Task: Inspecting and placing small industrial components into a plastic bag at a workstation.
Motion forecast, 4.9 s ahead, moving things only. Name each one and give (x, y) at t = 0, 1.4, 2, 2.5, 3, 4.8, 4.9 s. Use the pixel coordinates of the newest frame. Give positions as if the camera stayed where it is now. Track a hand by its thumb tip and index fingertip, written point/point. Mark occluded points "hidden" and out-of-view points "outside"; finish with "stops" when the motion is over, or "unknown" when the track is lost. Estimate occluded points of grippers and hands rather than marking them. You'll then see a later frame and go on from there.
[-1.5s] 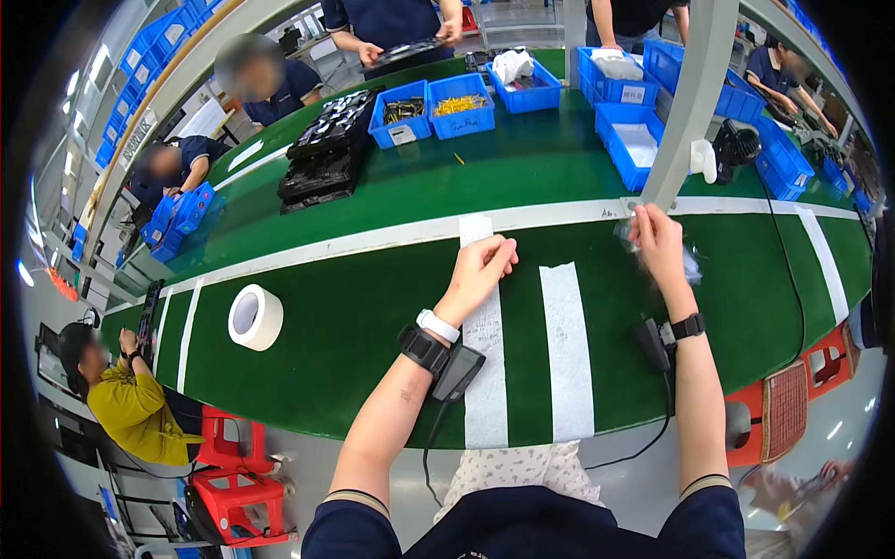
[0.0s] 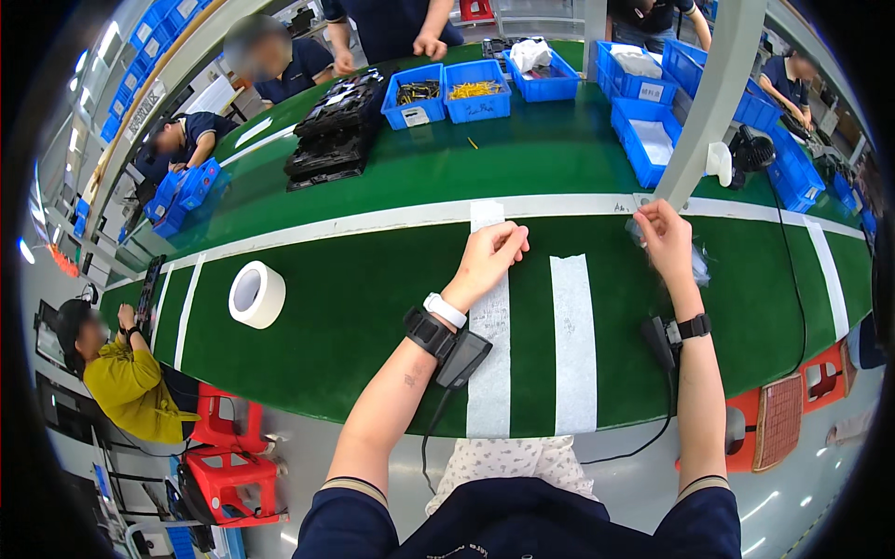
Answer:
right hand: (639, 211)/(642, 215) (636, 212)/(640, 220) (635, 215)/(639, 220) (636, 216)/(643, 211) (645, 209)/(648, 204) (632, 228)/(636, 205) (631, 228)/(636, 206)

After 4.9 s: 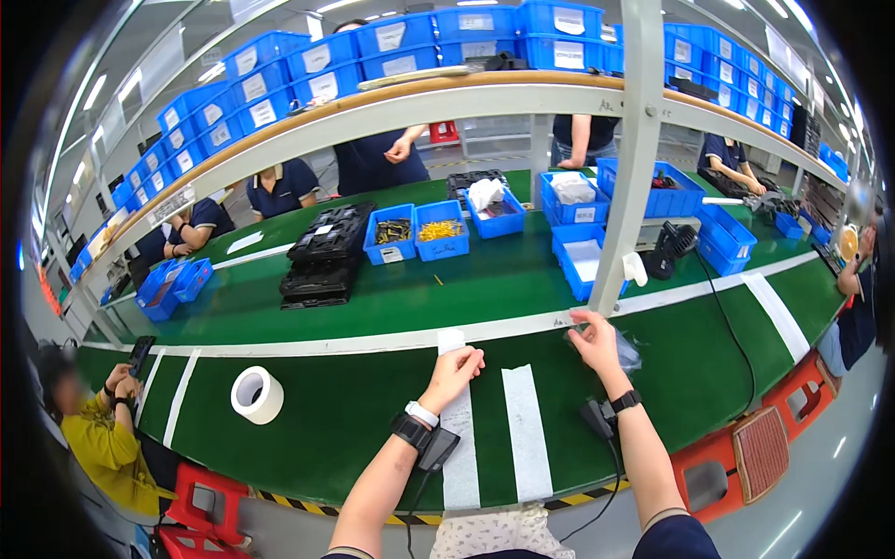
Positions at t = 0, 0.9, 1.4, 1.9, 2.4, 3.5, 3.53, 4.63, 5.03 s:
left hand: (480, 353)/(480, 368) (485, 353)/(484, 367) (485, 354)/(483, 369) (485, 354)/(485, 368) (445, 350)/(420, 327) unknown

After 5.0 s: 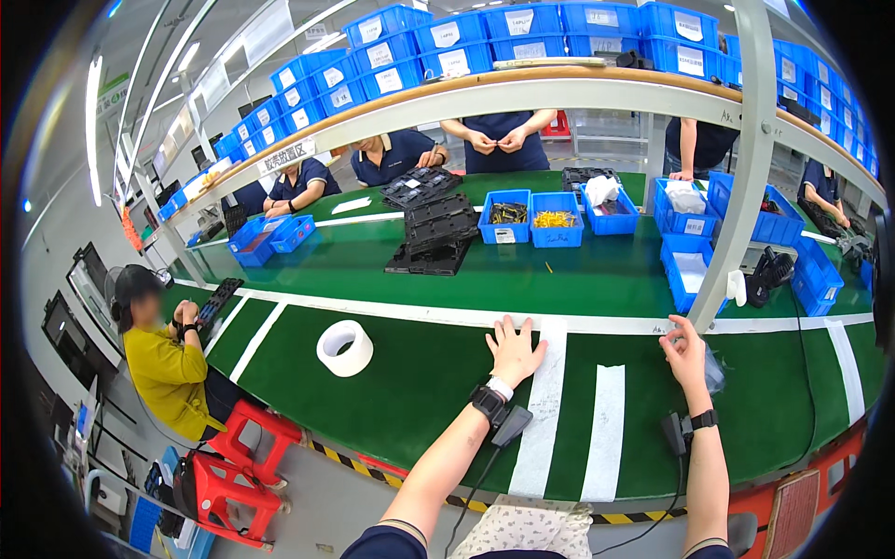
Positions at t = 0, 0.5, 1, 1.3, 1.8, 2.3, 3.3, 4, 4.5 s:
right hand: (662, 340)/(671, 318) (665, 336)/(670, 319) (667, 335)/(672, 317) (670, 334)/(675, 313) (669, 336)/(678, 312) (675, 327)/(692, 331) (667, 327)/(679, 333) stops

